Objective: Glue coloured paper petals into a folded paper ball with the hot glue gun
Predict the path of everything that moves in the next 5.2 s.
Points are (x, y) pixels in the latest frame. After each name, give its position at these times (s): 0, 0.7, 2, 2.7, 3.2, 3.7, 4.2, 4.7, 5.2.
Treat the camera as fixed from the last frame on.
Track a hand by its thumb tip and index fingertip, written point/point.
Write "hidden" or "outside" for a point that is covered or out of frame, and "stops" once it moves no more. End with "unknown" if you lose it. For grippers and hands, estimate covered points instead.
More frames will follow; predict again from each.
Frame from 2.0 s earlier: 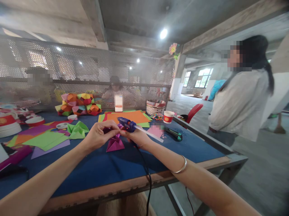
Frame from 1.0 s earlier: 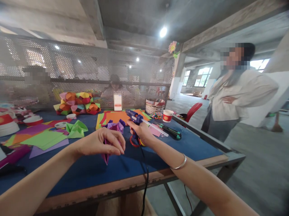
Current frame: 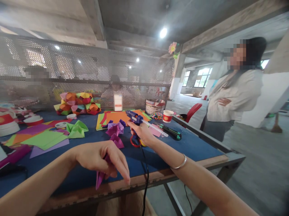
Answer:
magenta folded paper petal: (101, 176) (99, 148) (110, 128) (116, 131) (116, 129) (114, 126) (112, 126) (117, 131) (117, 129)
magenta folded paper petal: (117, 141) (117, 141) (117, 130) (121, 128) (121, 127) (119, 127) (117, 128) (124, 137) (124, 134)
left hand: (119, 180)/(126, 182) (116, 142)/(110, 142) (118, 131)/(119, 126) (117, 132)/(120, 131) (118, 126)/(114, 127) (120, 124)/(117, 125) (118, 126)/(116, 127) (123, 135)/(126, 133) (127, 129)/(126, 131)
right hand: (126, 122)/(128, 126) (125, 125)/(126, 126) (125, 127)/(131, 125) (121, 129)/(128, 128) unknown

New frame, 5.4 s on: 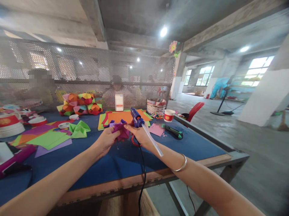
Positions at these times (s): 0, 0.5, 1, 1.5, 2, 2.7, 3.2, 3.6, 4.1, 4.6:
blue hot glue gun: (137, 118) (134, 119) (133, 120) (134, 120) (136, 119) (134, 120) (133, 120) stops
magenta folded paper petal: (124, 133) (122, 135) (122, 136) (122, 137) (124, 134) (123, 137) (124, 137) (122, 140) (122, 134) (120, 138)
left hand: (128, 131)/(126, 131) (123, 134)/(124, 134) (124, 135)/(126, 132) (125, 134)/(127, 131) (127, 130)/(127, 128) (123, 134)/(127, 133) (123, 135)/(128, 134) (126, 134)/(124, 134) (119, 130)/(122, 129) (120, 129)/(123, 130)
right hand: (122, 124)/(131, 124) (121, 128)/(128, 125) (121, 129)/(128, 126) (121, 129)/(128, 126) (123, 126)/(131, 125) (120, 127)/(128, 125) (120, 128)/(127, 125) (118, 130)/(125, 127) (123, 132)/(128, 127) (121, 131)/(127, 128)

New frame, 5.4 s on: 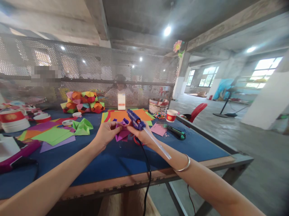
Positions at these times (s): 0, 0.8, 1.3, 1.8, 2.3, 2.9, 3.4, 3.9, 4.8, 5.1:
right hand: (126, 127)/(129, 126) (125, 126)/(130, 126) (123, 127)/(128, 128) (125, 125)/(130, 123) (123, 128)/(126, 130) stops

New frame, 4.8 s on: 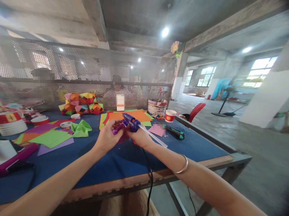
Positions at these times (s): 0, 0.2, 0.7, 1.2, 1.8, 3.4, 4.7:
left hand: (122, 130)/(123, 125) (121, 128)/(120, 130) (123, 128)/(122, 131) (124, 128)/(122, 131) (118, 127)/(118, 131) unknown

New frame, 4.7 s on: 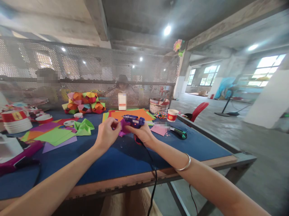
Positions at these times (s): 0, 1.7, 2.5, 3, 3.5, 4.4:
magenta folded paper petal: (121, 126) (122, 129) (122, 131) (123, 132) (123, 128) (122, 129)
magenta folded paper petal: (123, 131) (125, 135) stops
left hand: (120, 124)/(119, 128) (123, 129)/(124, 129) (123, 131)/(124, 132) (123, 132)/(125, 134) (128, 128)/(127, 129) (126, 131)/(126, 132)

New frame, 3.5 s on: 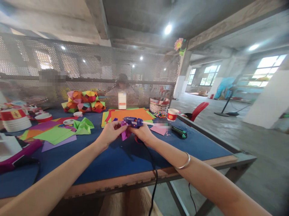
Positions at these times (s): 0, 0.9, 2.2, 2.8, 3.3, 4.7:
magenta folded paper petal: (123, 127) (121, 128) (116, 126) (116, 126) (115, 126) (121, 128)
magenta folded paper petal: (126, 134) (124, 135) (120, 129) (119, 129) (119, 129) (124, 135)
left hand: (128, 127)/(126, 128) (126, 131)/(126, 131) (117, 124)/(117, 127) (117, 124)/(116, 127) (117, 123)/(115, 126) (126, 130)/(126, 132)

